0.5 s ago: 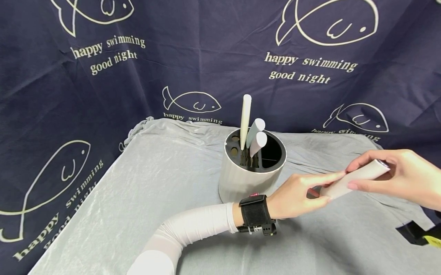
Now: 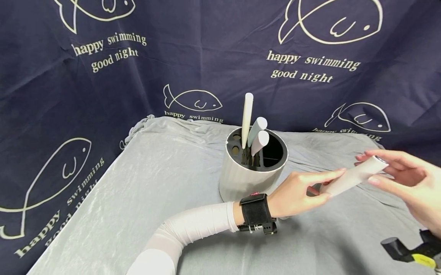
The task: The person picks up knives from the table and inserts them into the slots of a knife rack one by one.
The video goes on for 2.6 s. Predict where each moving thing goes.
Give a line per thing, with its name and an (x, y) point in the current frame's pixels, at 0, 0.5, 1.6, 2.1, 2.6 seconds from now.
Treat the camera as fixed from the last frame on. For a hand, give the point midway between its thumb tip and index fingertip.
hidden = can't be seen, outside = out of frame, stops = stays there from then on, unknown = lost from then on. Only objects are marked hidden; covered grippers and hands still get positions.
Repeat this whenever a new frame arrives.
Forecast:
left hand: (337, 185) (338, 185) (310, 198) (281, 198) (254, 194)
right hand: (366, 168) (356, 177) (355, 179) (359, 174) (363, 172)

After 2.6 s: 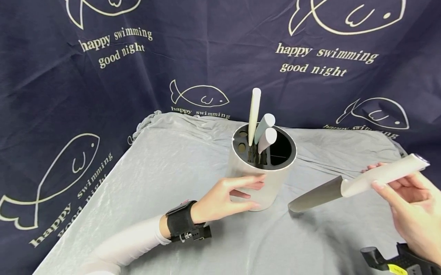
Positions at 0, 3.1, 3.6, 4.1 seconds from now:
large kitchen knife with white handle: (354, 186) hidden hidden (381, 134)
left hand: (260, 193) (236, 157) stops

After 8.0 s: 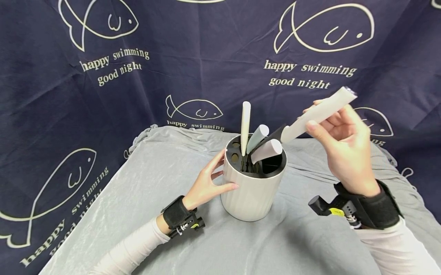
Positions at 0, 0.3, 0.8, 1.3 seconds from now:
large kitchen knife with white handle: (291, 132) (279, 138) (271, 141) (269, 141)
right hand: (310, 114) (290, 125) (275, 134) (272, 134)

